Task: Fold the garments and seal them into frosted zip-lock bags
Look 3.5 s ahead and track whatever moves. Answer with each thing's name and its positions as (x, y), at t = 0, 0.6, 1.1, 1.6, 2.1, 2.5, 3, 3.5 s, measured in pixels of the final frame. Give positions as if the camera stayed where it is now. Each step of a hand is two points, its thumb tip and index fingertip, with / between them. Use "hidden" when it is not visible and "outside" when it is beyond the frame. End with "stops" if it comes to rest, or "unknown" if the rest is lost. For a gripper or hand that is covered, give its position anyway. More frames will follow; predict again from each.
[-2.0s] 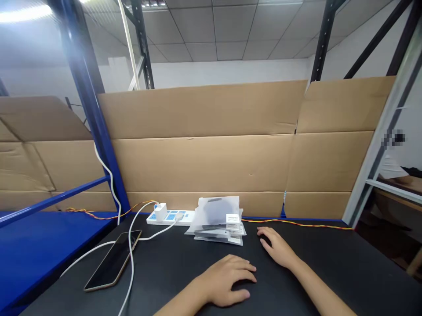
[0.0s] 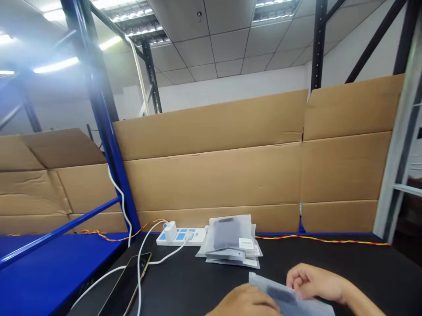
frosted zip-lock bag: (289, 301) outside outside (276, 308) (264, 306) (261, 305) (255, 307) hidden
navy blue garment: hidden hidden hidden hidden hidden hidden (300, 274) (323, 262)
left hand: outside/(282, 313) (261, 301)/(260, 288) (259, 296)/(260, 306) (241, 273)/(236, 282) (242, 270)/(240, 276) (249, 269)/(248, 278) (243, 270)/(245, 271) unknown
right hand: (300, 300)/(291, 293) (274, 311)/(270, 305) (262, 295)/(265, 304) (297, 294)/(298, 297) (281, 289)/(274, 298) outside/(276, 311) (310, 269)/(311, 265) (330, 254)/(332, 252)

